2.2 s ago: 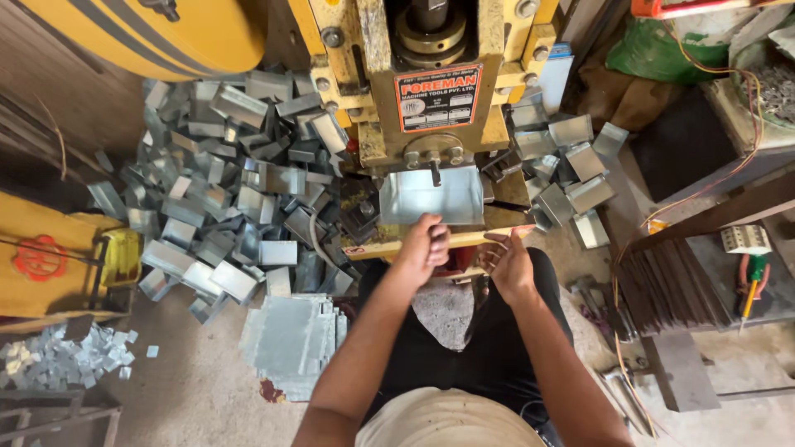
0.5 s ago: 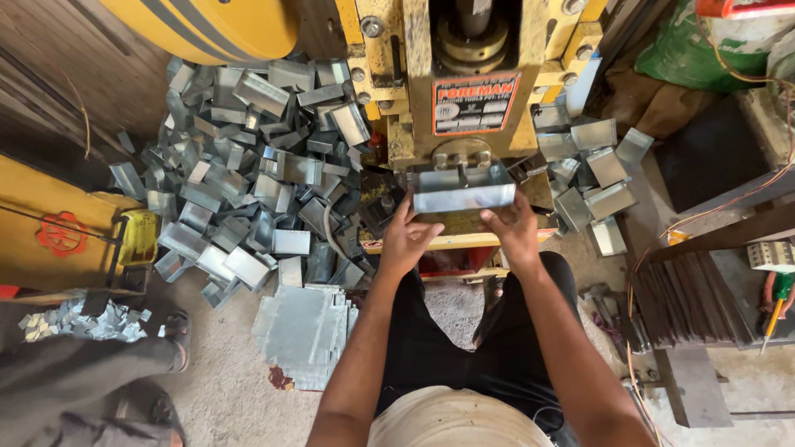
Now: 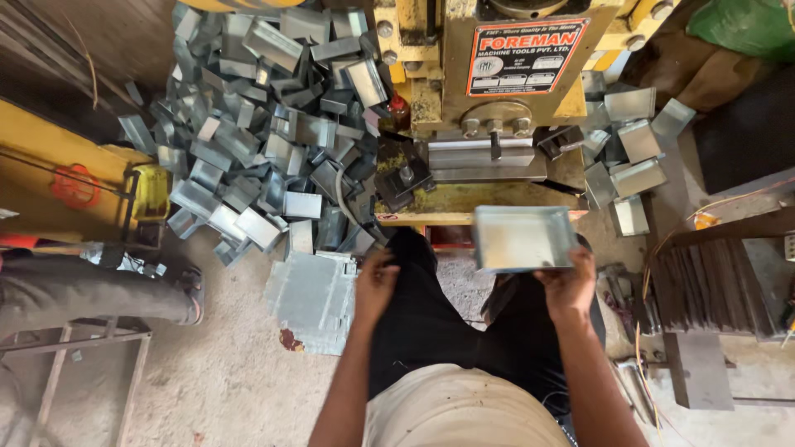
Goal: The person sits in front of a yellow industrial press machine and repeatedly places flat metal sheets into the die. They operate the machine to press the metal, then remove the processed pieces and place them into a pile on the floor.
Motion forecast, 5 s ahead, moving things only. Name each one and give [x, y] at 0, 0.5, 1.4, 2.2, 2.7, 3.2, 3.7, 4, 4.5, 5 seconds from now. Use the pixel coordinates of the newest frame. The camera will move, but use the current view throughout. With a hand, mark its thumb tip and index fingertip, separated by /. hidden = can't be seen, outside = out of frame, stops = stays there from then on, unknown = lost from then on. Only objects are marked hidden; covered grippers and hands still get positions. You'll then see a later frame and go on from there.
notched galvanized metal sheet: [309, 296] [309, 296] [300, 304] [383, 262] [485, 206] [486, 200] [489, 197] [494, 186] [517, 195] [484, 200]
left hand: [397, 269]/[387, 253] [354, 313]/[338, 291] [314, 318]/[275, 331] [333, 288]/[322, 277] [430, 237]/[431, 219] [428, 231]/[434, 225] [417, 219]/[433, 218] [405, 214]/[437, 217] [431, 238]/[470, 226] [436, 220]/[440, 219]
right hand: [574, 256]/[572, 246] [646, 228]/[608, 207] [581, 235]/[549, 228] [517, 253]/[495, 247] [523, 249]/[521, 227] [531, 225]/[536, 201] [547, 210]/[537, 195] [579, 199]/[555, 192] [540, 230]/[529, 222] [547, 234]/[544, 223]

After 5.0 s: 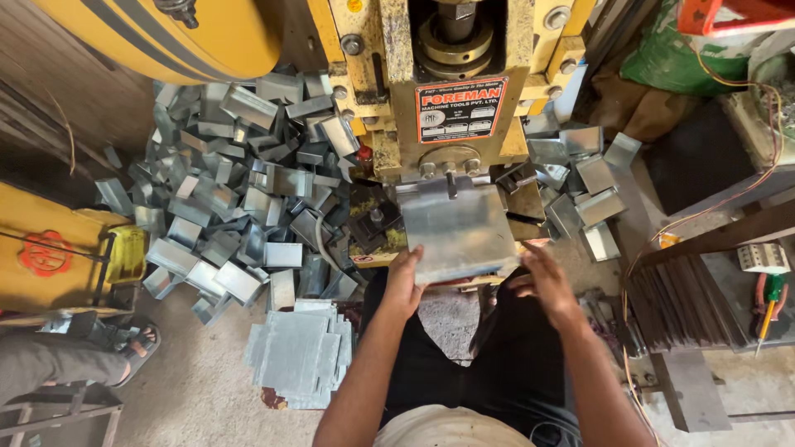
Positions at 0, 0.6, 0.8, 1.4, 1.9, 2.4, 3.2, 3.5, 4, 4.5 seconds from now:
notched galvanized metal sheet: [457, 230] [456, 228] [461, 224] [457, 223] [457, 221] [452, 220] [453, 213] [470, 288] [453, 209] [452, 207]
left hand: [420, 252]/[424, 251] [411, 254]/[422, 249] [405, 250]/[423, 255] [406, 248]/[434, 254] [425, 260]/[429, 255] [421, 269]/[427, 263] [455, 233]/[458, 250] [413, 260]/[439, 263] [424, 242]/[407, 216] [421, 241]/[401, 224]
right hand: [526, 257]/[522, 248] [535, 239]/[509, 240] [540, 235]/[509, 238] [515, 216]/[499, 219] [477, 262]/[465, 261] [472, 254]/[458, 261] [524, 244]/[492, 250] [529, 248]/[507, 224] [476, 240]/[499, 205] [479, 236]/[497, 211]

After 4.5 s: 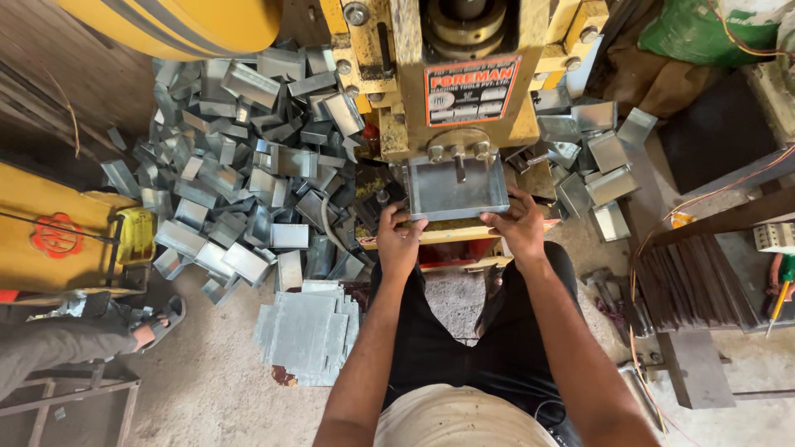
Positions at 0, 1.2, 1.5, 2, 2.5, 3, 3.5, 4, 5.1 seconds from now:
notched galvanized metal sheet with hole: [303, 332] [303, 332] [305, 325] [301, 327] [304, 323] [310, 324] [326, 329] [328, 336] [466, 218]
left hand: [425, 221]/[405, 204] [325, 324]/[307, 317] [305, 346]/[278, 352] [296, 341]/[282, 342] [291, 338]/[285, 345] [358, 332]/[350, 304] [362, 351]/[342, 331] [321, 361]/[312, 370] [428, 247]/[431, 239]
right hand: [485, 216]/[504, 190] [645, 201]/[606, 194] [613, 219]/[589, 234] [600, 228]/[574, 231] [589, 231]/[562, 234] [571, 235]/[544, 238] [563, 237]/[536, 239] [541, 237]/[519, 243] [514, 250]/[506, 232]

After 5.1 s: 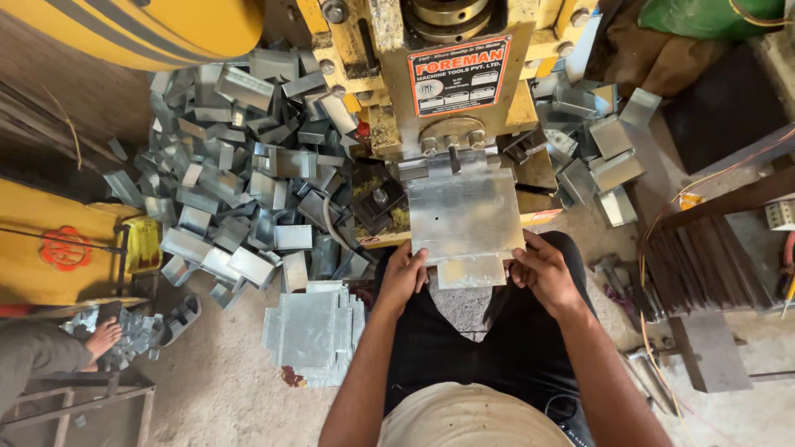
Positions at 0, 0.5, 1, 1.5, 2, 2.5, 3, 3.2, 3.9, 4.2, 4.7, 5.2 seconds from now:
notched galvanized metal sheet with hole: [465, 220] [461, 205] [465, 207] [463, 202] [474, 221] [462, 202] [466, 181] [466, 196] [455, 199] [458, 200] [461, 183] [490, 249]
left hand: [428, 250]/[431, 241] [413, 236]/[419, 233] [383, 230]/[418, 222] [456, 249]/[443, 226] [433, 256]/[433, 245] [413, 238]/[424, 233] [387, 229]/[424, 225] [393, 232]/[423, 218] [419, 236]/[425, 232] [420, 237]/[426, 231] [454, 236]/[457, 239] [449, 249]/[456, 264]
right hand: [516, 249]/[508, 231] [520, 232]/[518, 209] [538, 185]/[500, 192] [531, 287]/[511, 288] [534, 234]/[518, 227] [538, 202]/[517, 198] [555, 183]/[525, 185] [526, 186]/[508, 187] [473, 237]/[455, 248] [473, 234]/[457, 244] [492, 233]/[477, 230] [558, 214]/[510, 205]

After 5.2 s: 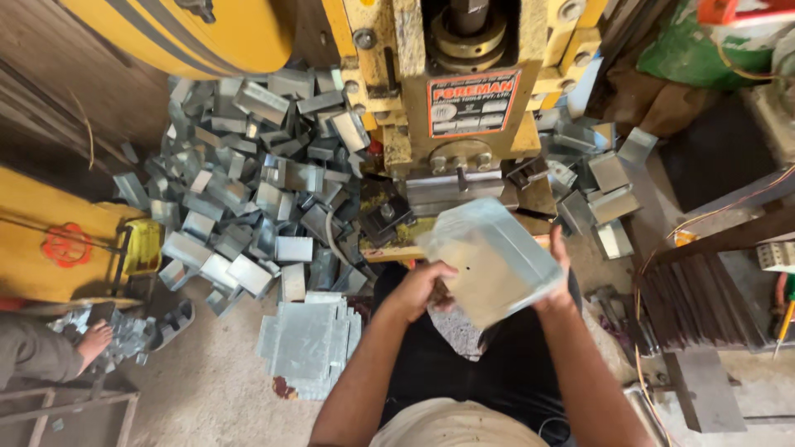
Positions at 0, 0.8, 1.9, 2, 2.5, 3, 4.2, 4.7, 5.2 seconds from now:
notched galvanized metal sheet with hole: [492, 262] [462, 201] [476, 252] [511, 250] [546, 193] [582, 132] stops
notched galvanized metal sheet: [303, 340] [303, 340] [303, 340] [303, 340] [300, 346] [300, 338] [460, 223] [460, 219] [467, 213]
left hand: [452, 259]/[457, 275] [429, 236]/[414, 210] [442, 317]/[432, 292] [421, 325]/[419, 301] [353, 356]/[330, 330] [339, 333]/[325, 314] [415, 255]/[416, 246] [409, 242]/[415, 236] [398, 239]/[433, 232]
right hand: [557, 233]/[513, 222] [486, 232]/[508, 202] [536, 250]/[529, 247] [571, 260]/[549, 250] [594, 233]/[571, 241] [545, 250]/[528, 257] [511, 256]/[520, 226] [530, 232]/[516, 218] [528, 211]/[518, 206]

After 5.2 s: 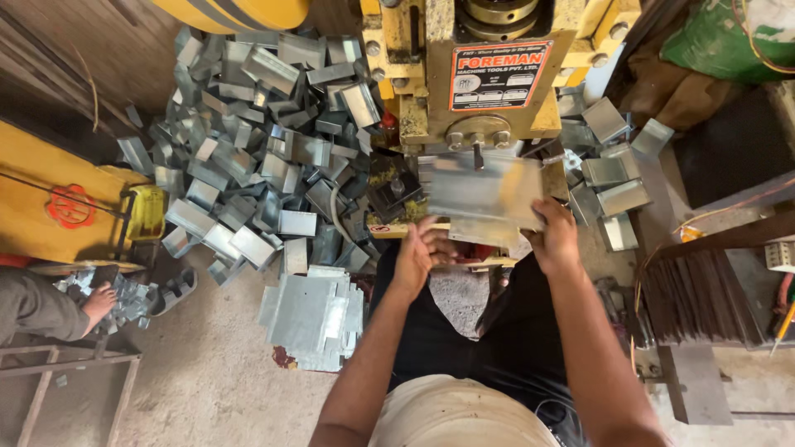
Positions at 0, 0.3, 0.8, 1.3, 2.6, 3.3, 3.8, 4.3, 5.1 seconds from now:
notched galvanized metal sheet: [482, 199] [470, 217] [473, 208] [474, 202] [468, 194] [474, 175] [503, 227] [471, 182] [475, 182]
left hand: [408, 222]/[443, 217] [463, 258]/[480, 243] [432, 236]/[430, 229] [417, 226]/[434, 230] [435, 227]/[434, 211] [470, 231]/[469, 232] [463, 234]/[471, 241] [436, 216]/[422, 190] [439, 208]/[416, 194]
right hand: [542, 199]/[532, 193] [514, 313]/[497, 307] [541, 232]/[522, 226] [564, 215]/[524, 218] [483, 230]/[469, 238] [493, 236]/[487, 237] [573, 213]/[530, 205] [497, 214]/[518, 177] [500, 208]/[524, 182]

